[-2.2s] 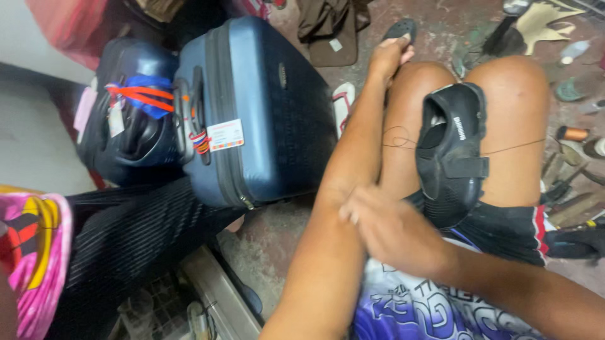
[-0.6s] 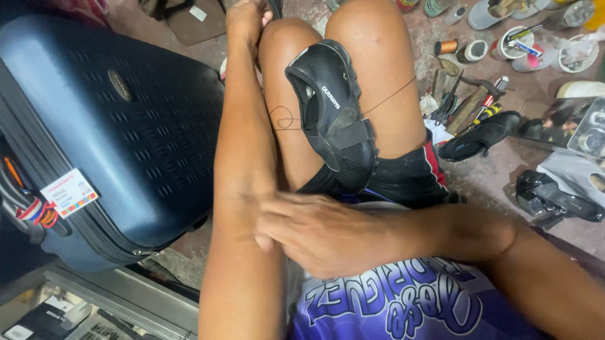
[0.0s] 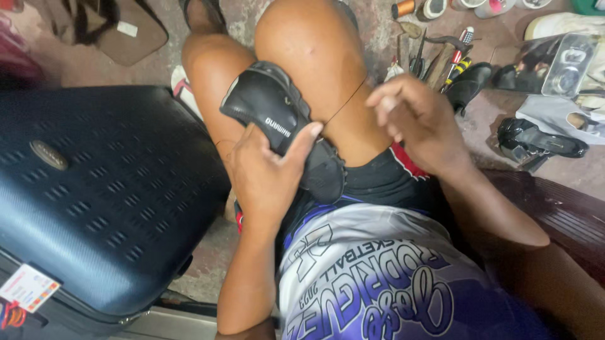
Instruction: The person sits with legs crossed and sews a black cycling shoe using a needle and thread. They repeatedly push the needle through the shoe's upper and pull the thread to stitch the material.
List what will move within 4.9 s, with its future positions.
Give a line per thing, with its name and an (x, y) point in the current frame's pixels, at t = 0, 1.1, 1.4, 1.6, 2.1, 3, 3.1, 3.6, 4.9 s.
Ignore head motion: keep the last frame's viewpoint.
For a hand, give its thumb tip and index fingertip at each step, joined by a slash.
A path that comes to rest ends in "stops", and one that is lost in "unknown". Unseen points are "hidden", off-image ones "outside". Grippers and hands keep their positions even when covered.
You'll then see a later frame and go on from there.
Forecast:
black cycling shoe: (282, 127) (263, 144) (263, 143) (264, 145) (265, 143) (274, 136) (275, 138) (278, 132) (295, 131)
wooden-handled stitching awl: hidden (317, 176) (333, 159) (330, 160) (304, 162) (310, 155) (309, 158) (317, 159) (342, 149)
black sewing thread: (346, 102) (346, 102) (346, 102) (346, 102) (346, 102) (346, 102) (346, 102) (346, 102) (245, 133)
left hand: (309, 127)/(290, 130) (247, 167)/(259, 132) (247, 164)/(261, 131) (250, 165)/(262, 132) (259, 166)/(268, 139) (287, 174)/(283, 142) (295, 182)/(288, 146) (314, 194)/(301, 150) (246, 149)/(237, 138)
right hand: (385, 104)/(376, 103) (323, 172)/(291, 162) (308, 167)/(299, 146) (308, 169)/(309, 161) (322, 162)/(303, 153) (336, 156)/(312, 147) (338, 156)/(314, 147) (346, 158)/(320, 149) (359, 143)/(350, 149)

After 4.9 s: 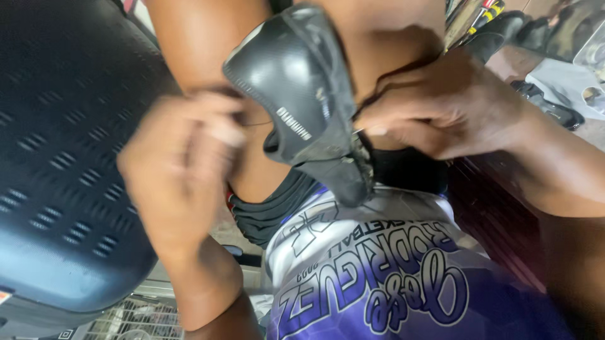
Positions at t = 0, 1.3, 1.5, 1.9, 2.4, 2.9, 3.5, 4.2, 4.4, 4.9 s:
black cycling shoe: (307, 104) (301, 99) (300, 95) (297, 92) (288, 101) (288, 96) (289, 97) (301, 80) stops
wooden-handled stitching awl: (363, 130) (364, 134) (359, 129) (354, 123) hidden hidden (412, 90) (412, 109) (438, 130) (474, 136)
black sewing thread: (253, 124) (377, 99) (377, 95) (423, 63) (411, 62) (418, 65) (377, 97) (434, 76) (421, 126) (381, 120)
left hand: (245, 133)/(231, 115) (296, 125)/(305, 125) (306, 123)/(309, 120) (318, 119)/(309, 120) (319, 115)/(310, 115) (308, 119)/(301, 115) (298, 115)/(292, 114) (385, 117)/(387, 112) (348, 133)/(341, 126) (322, 126)/(332, 82)
right hand: (385, 125)/(374, 132) (384, 129)/(366, 131) (388, 127)/(369, 124) (373, 140)/(359, 119) (371, 133)/(352, 121) (353, 128)/(357, 115) (390, 104)/(436, 98) (388, 124)/(427, 109) (382, 142)/(386, 103) (429, 153)/(421, 150)

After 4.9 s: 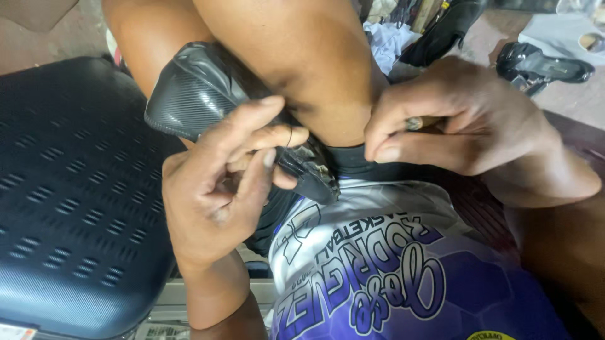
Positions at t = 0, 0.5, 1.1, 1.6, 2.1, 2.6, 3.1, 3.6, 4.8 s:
black cycling shoe: (222, 109) (222, 109) (222, 109) (222, 109) (222, 109) (245, 123) (246, 123) (243, 126) (250, 135)
wooden-handled stitching awl: (414, 123) hidden hidden hidden hidden (337, 134) (341, 136) (317, 128) (335, 71)
black sewing thread: (289, 138) (276, 153) (312, 81) (303, 95) (316, 114) (205, 158) (351, 58) (312, 145) (313, 134)
left hand: (261, 148)/(255, 109) (313, 172)/(293, 92) (321, 174)/(241, 69) (317, 164)/(235, 50) (203, 159)/(194, 156) (172, 161)/(162, 203) (239, 155)/(230, 158) (239, 145)/(232, 165) (249, 165)/(241, 163)
right hand: (372, 149)/(369, 147) (340, 142)/(340, 141) (314, 115)/(313, 98) (376, 89)/(370, 56) (351, 118)/(322, 84) (301, 177)/(295, 119) (314, 174)/(299, 94) (314, 168)/(300, 110) (311, 97)/(325, 114)

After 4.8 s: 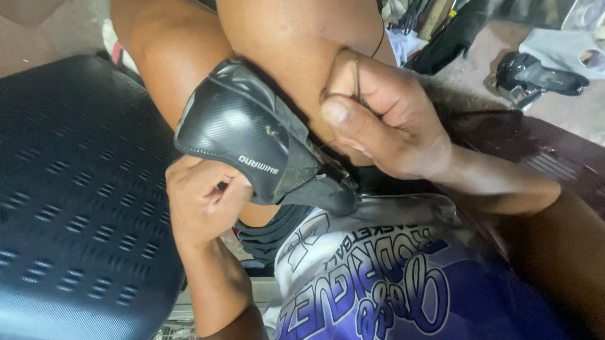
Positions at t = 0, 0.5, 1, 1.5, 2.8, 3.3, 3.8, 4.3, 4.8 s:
black cycling shoe: (257, 140) (243, 137) (241, 144) (242, 144) (239, 137) (236, 135) (234, 135) (238, 133) (251, 145)
wooden-handled stitching awl: (357, 83) (316, 133) (284, 172) (287, 168) (284, 165) (281, 162) (278, 164) (294, 156) (321, 133)
black sewing thread: (326, 144) (363, 54) (346, 87) (346, 87) (346, 87) (346, 87) (346, 87) (346, 87) (225, 164)
left hand: (256, 171)/(248, 169) (239, 162)/(244, 151) (224, 183)/(237, 159) (242, 180)/(246, 159) (296, 194)/(274, 170) (293, 195)/(274, 168) (290, 189)/(274, 163) (254, 186)/(244, 168) (203, 170)/(204, 155)
right hand: (331, 109)/(343, 125) (373, 99)/(351, 99) (325, 167)/(291, 165) (333, 164)/(296, 159) (323, 153)/(297, 152) (304, 159)/(306, 156) (313, 158)/(303, 153) (314, 157)/(305, 147) (341, 130)/(321, 130)

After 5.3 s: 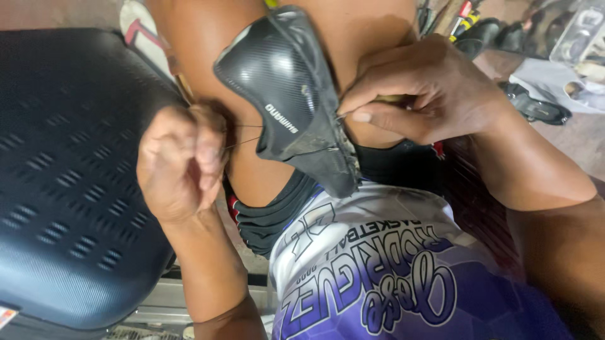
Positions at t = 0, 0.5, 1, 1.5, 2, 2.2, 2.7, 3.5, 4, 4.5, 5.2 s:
black cycling shoe: (293, 102) (279, 103) (266, 101) (265, 101) (274, 98) (276, 97) (278, 102) (287, 83) stops
wooden-handled stitching awl: (380, 100) (394, 119) (321, 125) (321, 121) (327, 119) (336, 114) (359, 104) (381, 109) (384, 138) (372, 129) hidden
black sewing thread: (242, 140) (392, 40) (375, 40) (370, 45) (377, 46) (379, 46) (356, 102) (377, 102) (345, 141) (336, 144) (374, 92)
left hand: (184, 136)/(207, 146) (265, 130)/(267, 141) (270, 125)/(271, 136) (278, 123)/(277, 122) (275, 123)/(270, 131) (273, 123)/(268, 130) (265, 125)/(253, 141) (367, 129)/(359, 109) (319, 134)/(305, 92) (367, 168)/(367, 59) (370, 162)/(338, 34)
right hand: (359, 115)/(349, 110) (352, 129)/(337, 123) (338, 138)/(322, 118) (340, 126)/(328, 115) (345, 123)/(337, 112) (339, 131)/(349, 118) (342, 135)/(394, 106) (389, 115)/(445, 106) (354, 166)/(343, 135) (347, 144)/(349, 132) (452, 79)/(451, 43)

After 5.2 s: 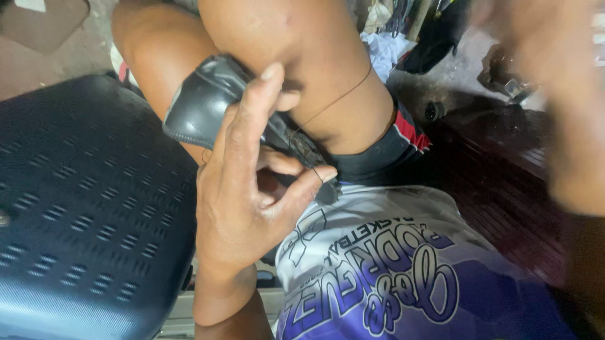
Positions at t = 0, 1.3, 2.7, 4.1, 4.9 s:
black cycling shoe: (232, 118) (242, 134) (233, 125) (239, 133) (233, 142)
wooden-handled stitching awl: hidden (331, 137) hidden (285, 143) (280, 153)
black sewing thread: (333, 102) (211, 163) (331, 73) (339, 72) (339, 72)
left hand: (335, 170)/(270, 65) (149, 165)/(148, 183) (262, 165)/(251, 157) (238, 160)/(231, 142) (281, 184)/(254, 153)
right hand: (409, 75)/(401, 41) (292, 180)/(287, 108) (265, 163)/(285, 152) (318, 141)/(294, 131) (305, 147)/(283, 143)

